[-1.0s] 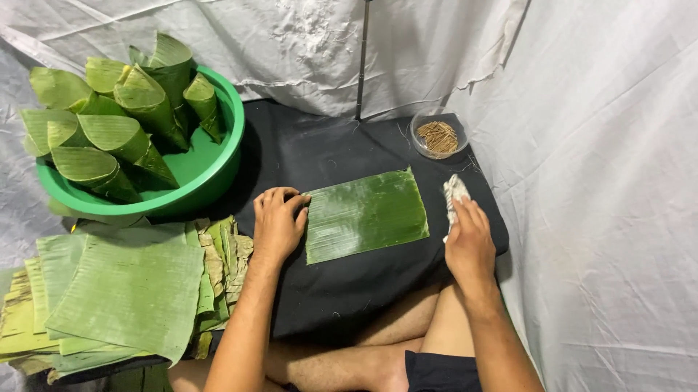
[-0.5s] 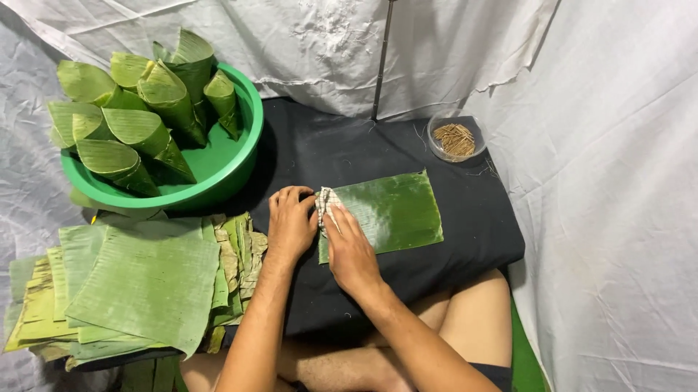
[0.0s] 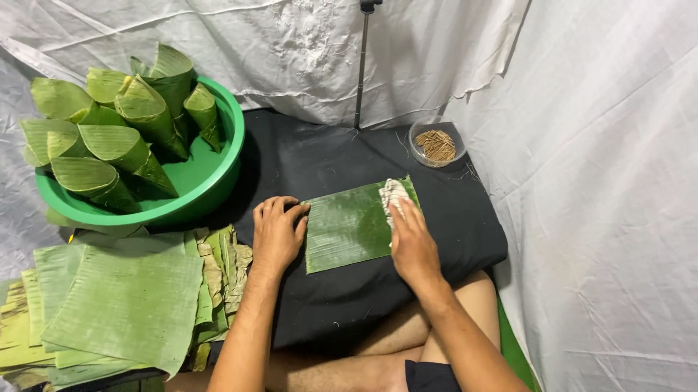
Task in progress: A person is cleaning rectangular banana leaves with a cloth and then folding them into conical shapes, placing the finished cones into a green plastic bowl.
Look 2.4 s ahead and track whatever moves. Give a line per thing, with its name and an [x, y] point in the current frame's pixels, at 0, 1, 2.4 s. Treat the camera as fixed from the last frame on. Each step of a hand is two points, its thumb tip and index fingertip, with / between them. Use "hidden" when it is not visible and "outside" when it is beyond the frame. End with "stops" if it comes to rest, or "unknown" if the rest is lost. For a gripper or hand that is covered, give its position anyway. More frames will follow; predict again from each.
white wiping cloth: [395, 200] [449, 227] [449, 227]
left hand: [305, 222]/[307, 211] [311, 213]/[304, 204] [292, 289]/[302, 270]
right hand: [398, 228]/[391, 206] [400, 190]/[395, 174] [384, 186]/[366, 190]

